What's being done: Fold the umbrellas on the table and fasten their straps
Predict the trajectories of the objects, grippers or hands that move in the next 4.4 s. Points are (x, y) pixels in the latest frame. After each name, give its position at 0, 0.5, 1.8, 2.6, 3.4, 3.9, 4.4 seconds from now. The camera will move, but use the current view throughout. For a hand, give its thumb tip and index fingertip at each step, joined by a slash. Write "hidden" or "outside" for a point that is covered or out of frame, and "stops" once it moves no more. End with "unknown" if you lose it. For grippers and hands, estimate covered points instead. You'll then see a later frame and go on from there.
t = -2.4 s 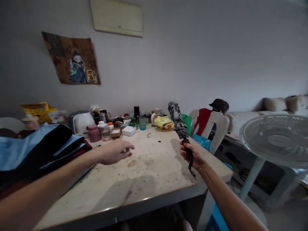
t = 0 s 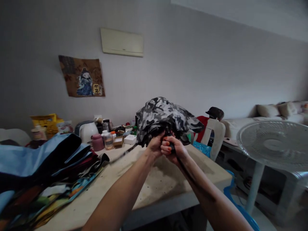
grey camouflage umbrella: (165, 120) (181, 100) (194, 104) (183, 40) (192, 49) (159, 86) (154, 115)
right hand: (166, 138)/(169, 141) (172, 125)/(177, 126) (188, 129)/(192, 131) (190, 114)/(190, 118) (188, 102)/(192, 105) (167, 132)/(169, 128) (138, 137)/(140, 133)

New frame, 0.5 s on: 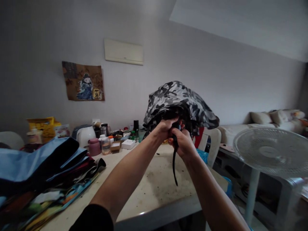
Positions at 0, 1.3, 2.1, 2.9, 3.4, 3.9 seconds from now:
grey camouflage umbrella: (177, 107) (189, 111) (179, 58) (187, 65) (158, 94) (153, 121)
right hand: (169, 130)/(174, 132) (184, 134)/(187, 137) (185, 121)/(184, 124) (183, 110)/(188, 112) (164, 137)/(167, 133) (137, 141)/(138, 138)

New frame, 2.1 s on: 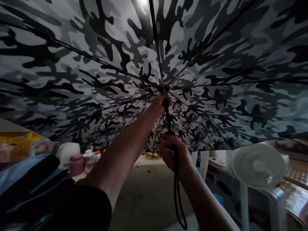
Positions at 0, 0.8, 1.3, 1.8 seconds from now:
grey camouflage umbrella: (164, 87) (170, 91) (148, 111) (143, 135)
left hand: (166, 97)/(165, 94) (170, 118)/(175, 121) unknown
right hand: (168, 137)/(169, 139) (169, 126)/(173, 128) (153, 152)/(156, 147) (126, 156)/(128, 153)

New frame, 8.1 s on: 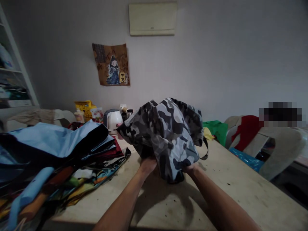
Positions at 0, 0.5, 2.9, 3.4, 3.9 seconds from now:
grey camouflage umbrella: (179, 126) (180, 119) (268, 95) (305, 94) outside

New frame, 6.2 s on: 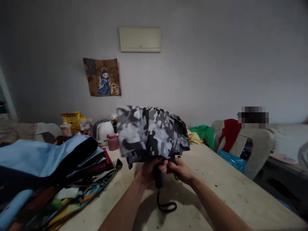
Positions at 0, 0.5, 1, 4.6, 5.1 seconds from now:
grey camouflage umbrella: (154, 133) (175, 132) (187, 120) (212, 31) (207, 88)
left hand: (163, 158)/(163, 163) (176, 170)/(172, 163) (181, 163)/(178, 172) (220, 120)/(215, 126) (205, 132)/(205, 134)
right hand: (168, 162)/(166, 166) (174, 160)/(172, 156) (171, 146)/(170, 150) (207, 80)/(208, 83) (193, 114)/(188, 121)

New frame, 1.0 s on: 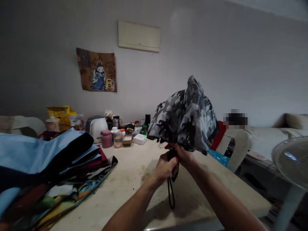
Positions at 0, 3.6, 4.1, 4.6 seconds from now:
grey camouflage umbrella: (185, 119) (214, 42) (205, 91) hidden
left hand: (179, 158)/(176, 166) (216, 120)/(211, 125) (201, 130)/(202, 132) (188, 137)/(187, 141)
right hand: (169, 143)/(168, 146) (206, 84)/(207, 87) (192, 114)/(187, 120) unknown

